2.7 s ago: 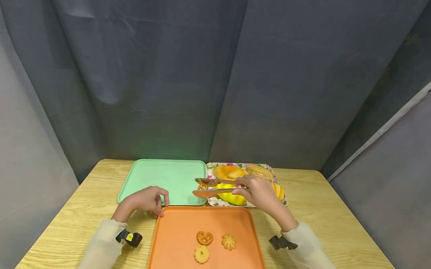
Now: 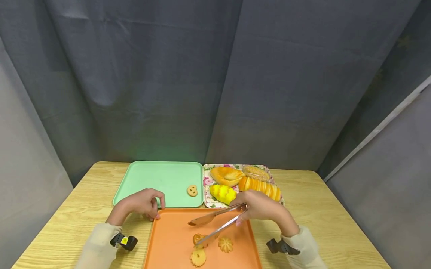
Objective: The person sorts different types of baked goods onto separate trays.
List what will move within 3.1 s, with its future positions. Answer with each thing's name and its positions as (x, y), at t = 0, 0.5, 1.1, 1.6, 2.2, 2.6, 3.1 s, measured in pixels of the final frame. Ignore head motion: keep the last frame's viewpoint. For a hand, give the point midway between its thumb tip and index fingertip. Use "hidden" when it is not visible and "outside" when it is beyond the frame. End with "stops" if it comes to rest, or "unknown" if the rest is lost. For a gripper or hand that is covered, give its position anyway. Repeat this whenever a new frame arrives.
metal tongs: (221, 220) (217, 221) (214, 215) (211, 216) (211, 213) (212, 204) (214, 194)
round smiley cookie: (201, 240) (199, 237) (193, 229) (192, 229) (191, 224) (191, 213) (191, 199)
right hand: (238, 215) (235, 215) (230, 209) (228, 210) (228, 207) (229, 201) (231, 194)

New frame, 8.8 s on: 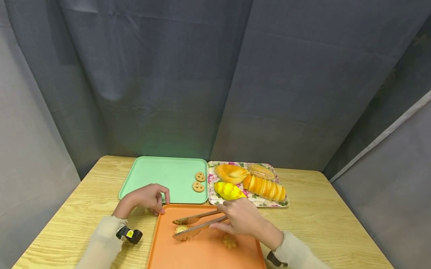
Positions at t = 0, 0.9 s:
metal tongs: (205, 220) (210, 187)
round scalloped swirl cookie: (181, 232) (187, 190)
right hand: (222, 218) (227, 189)

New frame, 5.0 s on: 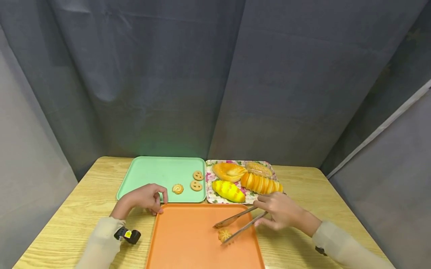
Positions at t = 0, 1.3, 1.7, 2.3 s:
metal tongs: (245, 220) (235, 210) (230, 204) (225, 189)
flower-shaped ridged cookie: (225, 235) (214, 222) (208, 215) (199, 196)
right hand: (261, 214) (251, 205) (246, 201) (239, 189)

